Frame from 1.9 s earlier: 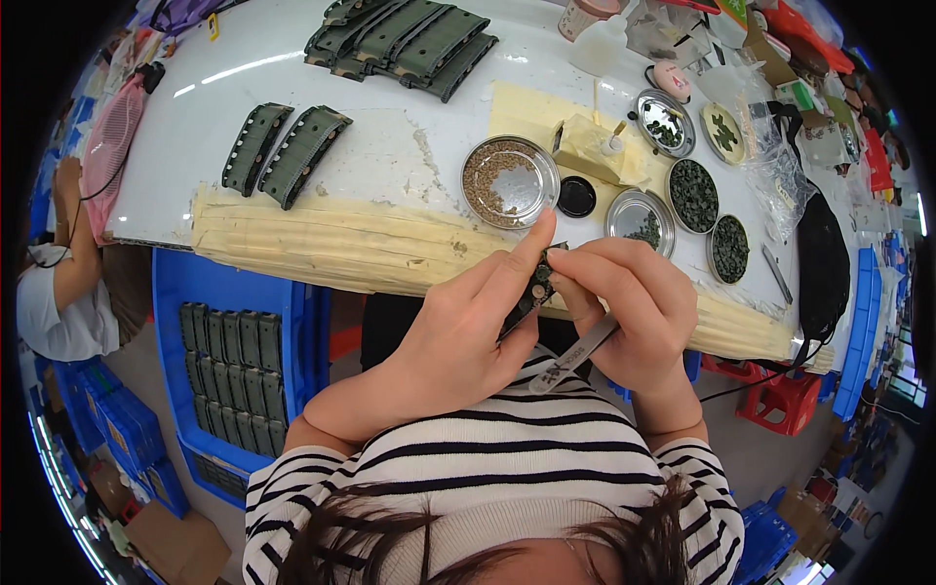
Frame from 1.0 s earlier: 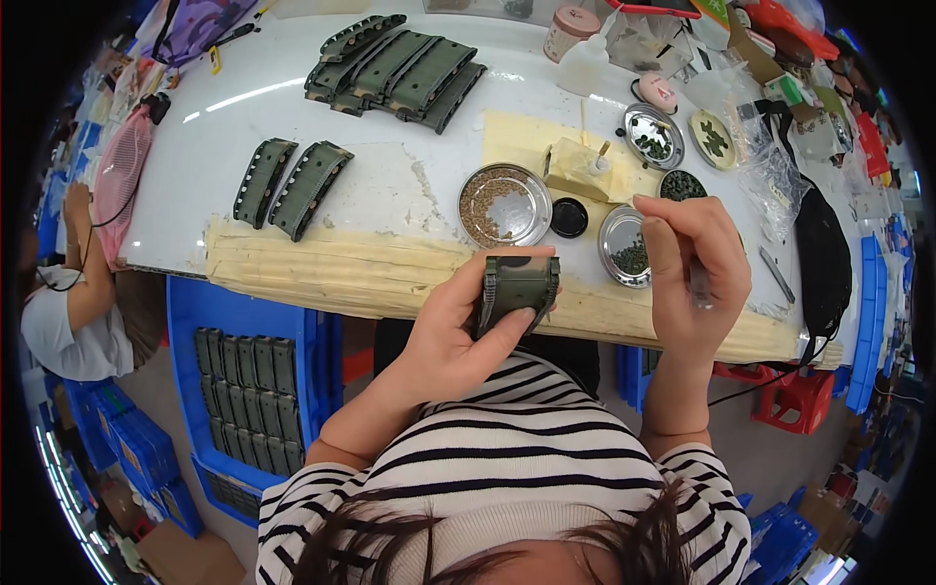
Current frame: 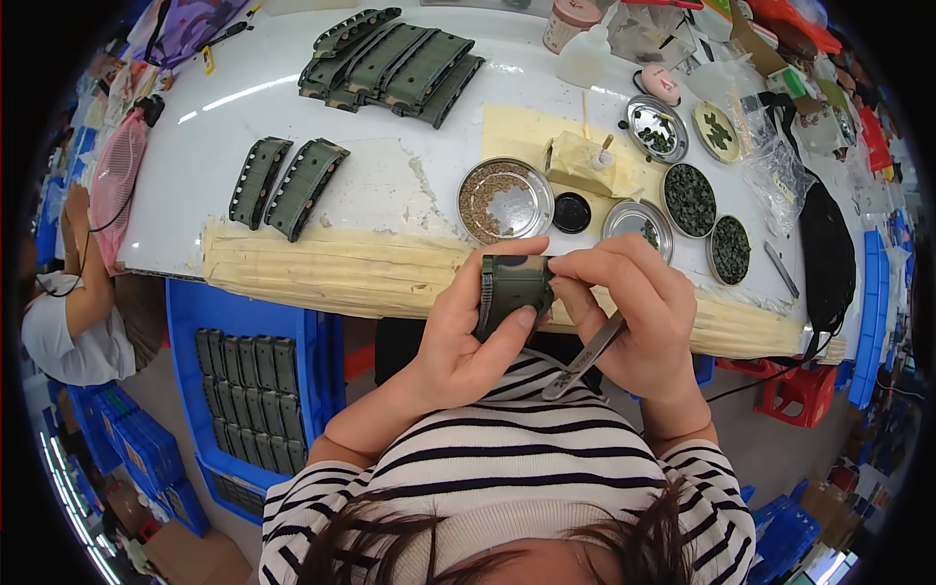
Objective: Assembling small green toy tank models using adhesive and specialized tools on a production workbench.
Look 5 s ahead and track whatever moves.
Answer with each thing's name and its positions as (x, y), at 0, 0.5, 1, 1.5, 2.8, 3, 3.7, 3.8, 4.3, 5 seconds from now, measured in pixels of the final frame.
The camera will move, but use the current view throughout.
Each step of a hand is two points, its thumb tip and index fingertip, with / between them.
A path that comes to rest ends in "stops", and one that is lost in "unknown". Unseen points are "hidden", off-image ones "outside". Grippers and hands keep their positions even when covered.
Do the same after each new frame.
green camouflage toy tank hull: (513, 292) (510, 287) (514, 302) (518, 308) (499, 282) (498, 282) (500, 262) (507, 254) (444, 269) (333, 208)
metal tweezers: (585, 357) (621, 150) (726, 276) (699, 262) (680, 269) (675, 264) (673, 196) (629, 183) (658, 209) (699, 280)
thin glue applicator needle with wooden handle: (607, 145) (613, 169) (620, 203) (596, 216) (579, 228) (576, 227) (624, 150) (619, 148) (604, 143) (604, 143)
left hand: (528, 314)/(535, 238) (476, 232)/(538, 221) (484, 237)/(558, 233) (490, 241)/(559, 242) (530, 298)/(493, 197) (529, 298)/(493, 196) (506, 290)/(486, 207) (473, 280)/(503, 221) (409, 272)/(456, 207) (313, 99)/(287, 84)
right hand: (568, 288)/(567, 261) (624, 160)/(616, 129) (642, 199)/(634, 181) (619, 211)/(603, 195) (609, 215)/(596, 202) (607, 211)/(588, 201) (638, 151)/(641, 141) (622, 153)/(622, 142) (631, 170)/(640, 139) (686, 207)/(688, 206)

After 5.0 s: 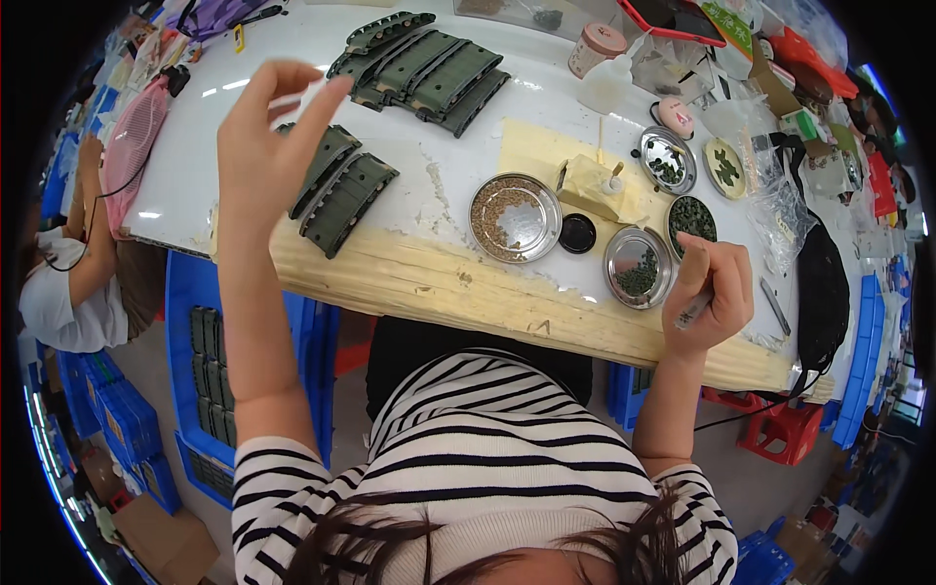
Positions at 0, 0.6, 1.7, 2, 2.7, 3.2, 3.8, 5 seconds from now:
green camouflage toy tank hull: (388, 29) (393, 28) (483, 274) (504, 309) (516, 306) (522, 310) (543, 318) (536, 335)
metal tweezers: (693, 309) (671, 321) (572, 385) (728, 333) (707, 278) (717, 311) (672, 315) (668, 336)
left hand: (343, 93)/(319, 75) (381, 37)/(357, 20) (452, 268)/(491, 212) (509, 310)/(528, 271) (525, 300)/(535, 268) (533, 291)/(548, 273) (551, 269)/(547, 306) (542, 269)/(563, 283)
right hand: (687, 237)/(690, 237) (658, 248)/(668, 251) (515, 362)/(564, 280) (762, 320)/(689, 286) (672, 249)/(669, 251) (669, 269)/(667, 264) (659, 301)/(618, 298) (616, 325)/(607, 307)

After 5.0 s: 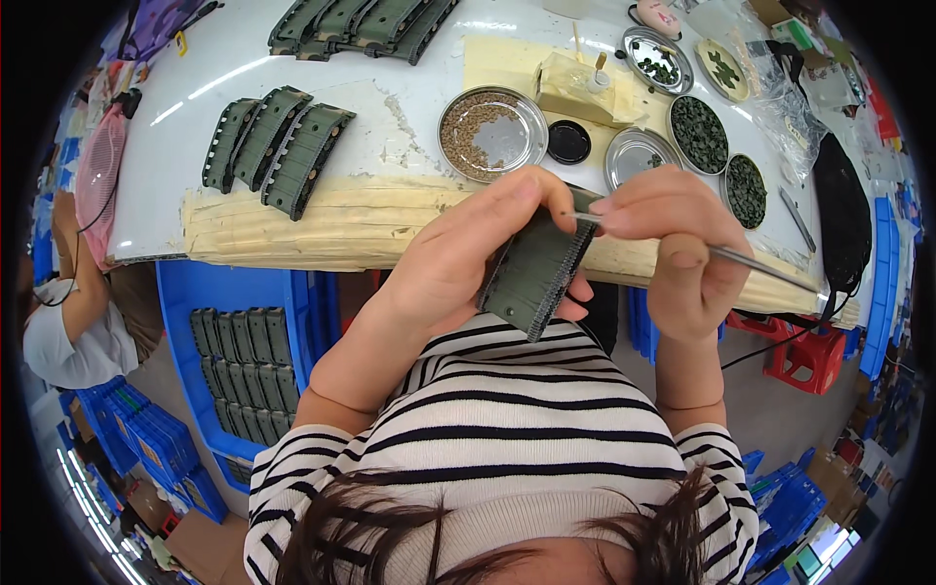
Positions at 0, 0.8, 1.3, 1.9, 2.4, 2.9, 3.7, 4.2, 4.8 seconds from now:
green camouflage toy tank hull: (538, 263) (390, 183) (406, 164) (482, 185) (479, 186) (475, 187) (478, 197) (478, 199) (482, 204)
metal tweezers: (699, 246) (661, 172) (709, 184) (692, 234) (690, 245) (678, 270) (677, 287) (675, 299) (670, 308)
left hand: (532, 181)/(561, 197) (384, 210)/(328, 154) (359, 154)/(377, 100) (452, 159)/(483, 132) (446, 159)/(480, 134) (447, 174)/(471, 133) (452, 181)/(468, 140) (450, 181)/(460, 135) (457, 187)/(466, 139)
right hand: (632, 237)/(618, 216) (602, 152)/(595, 143) (670, 157)/(630, 151) (645, 216)/(611, 200) (656, 228)/(601, 206) (602, 233)/(588, 214) (618, 247)/(596, 235) (613, 277)/(594, 242) (626, 286)/(600, 242)

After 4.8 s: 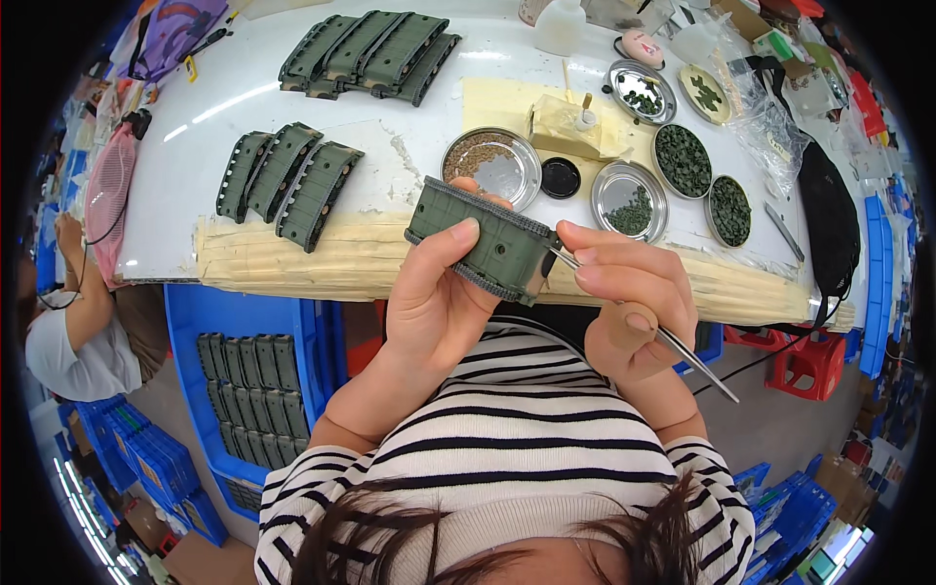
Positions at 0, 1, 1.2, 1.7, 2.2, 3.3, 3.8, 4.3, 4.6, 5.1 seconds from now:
green camouflage toy tank hull: (481, 238) (490, 240) (488, 242) (466, 197) (453, 184) (382, 194) (395, 201) (396, 204) (435, 205) (470, 209)
metal tweezers: (651, 325) (649, 330) (649, 329) (670, 325) (644, 363) (566, 196) (591, 191) (560, 191) (602, 213) (614, 223)
left hand: (458, 223)/(465, 179) (461, 228)/(469, 179) (461, 228)/(469, 179) (382, 182)/(457, 149) (369, 169)/(496, 157) (375, 197)/(364, 151) (382, 196)/(402, 172) (371, 188)/(398, 193) (433, 191)/(457, 196) (452, 189)/(481, 204)
right hand: (610, 308)/(586, 270) (614, 306)/(587, 266) (618, 305)/(590, 271) (650, 360)/(617, 280) (591, 409)/(572, 295) (506, 199)/(512, 188) (517, 186)/(517, 179) (504, 192)/(509, 186) (518, 203)/(520, 183) (532, 216)/(520, 193)

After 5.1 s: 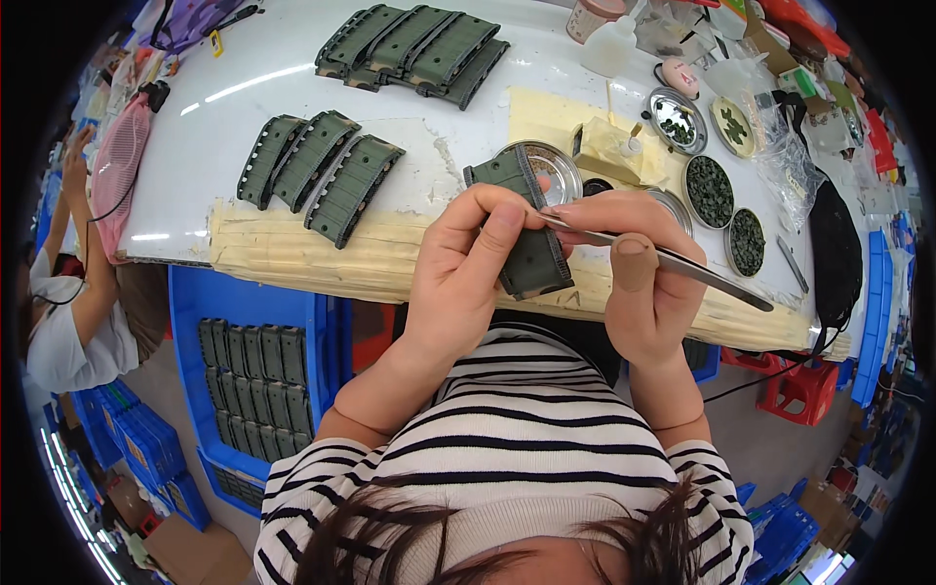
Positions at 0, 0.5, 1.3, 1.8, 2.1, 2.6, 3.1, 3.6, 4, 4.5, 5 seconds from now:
green camouflage toy tank hull: (519, 224) (529, 227) (479, 203) (471, 195) (491, 194) (492, 199) (489, 201) (493, 203) (495, 203) (486, 189) (493, 156)
metal tweezers: (661, 256) (659, 265) (679, 222) (710, 260) (657, 301) (643, 305) (632, 316) (629, 335) (631, 337) (689, 322) (694, 321)
left hand: (504, 203)/(530, 220) (506, 207)/(543, 214) (482, 207)/(467, 143) (454, 192)/(457, 141) (475, 191)/(470, 139) (479, 196)/(468, 144) (477, 195)/(463, 146) (478, 198)/(474, 145) (478, 201)/(475, 146) (422, 172)/(476, 136) (401, 129)/(505, 129)
right hand: (587, 241)/(576, 217) (586, 243)/(575, 220) (636, 203)/(626, 202) (660, 222)/(637, 219) (600, 275)/(578, 262) (578, 275)/(569, 262) (557, 291)/(555, 262) (549, 313)/(555, 269) (562, 312)/(557, 270) (706, 339)/(637, 269) (715, 335)/(643, 269)

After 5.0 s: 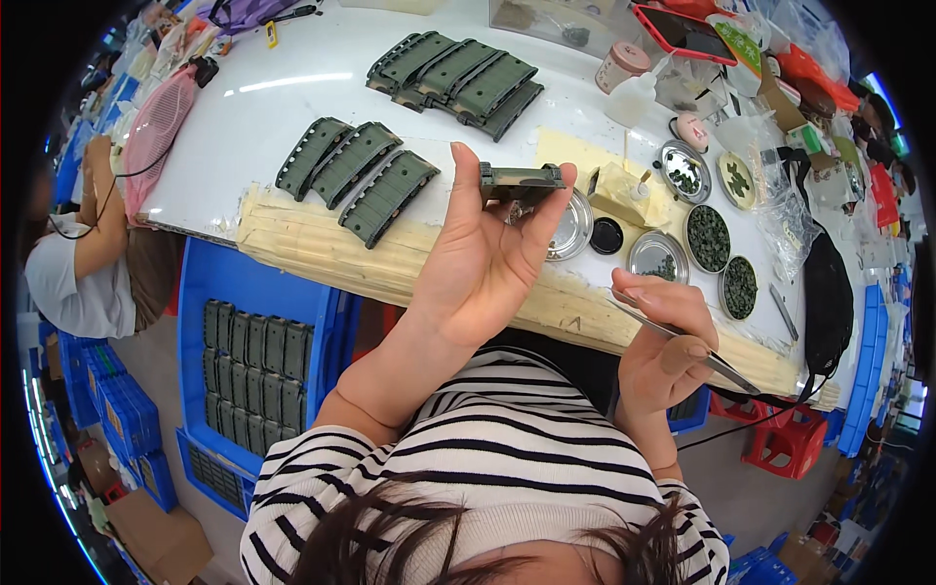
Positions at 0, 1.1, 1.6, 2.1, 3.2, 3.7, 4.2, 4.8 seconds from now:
green camouflage toy tank hull: (521, 186) (531, 226) (524, 227) (523, 229) (531, 219) stops
metal tweezers: (683, 342) (643, 350) (641, 352) (629, 355) (669, 341) (662, 342) stops
left hand: (445, 150)/(533, 164) (468, 181)/(536, 193) (466, 186)/(531, 190) (459, 192)/(541, 198) (514, 212)/(495, 133) (518, 219)/(491, 134) unknown
right hand: (701, 354)/(641, 296) (593, 308)/(597, 274) (588, 302)/(594, 276) (580, 305)/(585, 279) (625, 338)/(621, 277) (603, 328)/(610, 277) (604, 334)/(610, 276) (626, 324)/(608, 273)

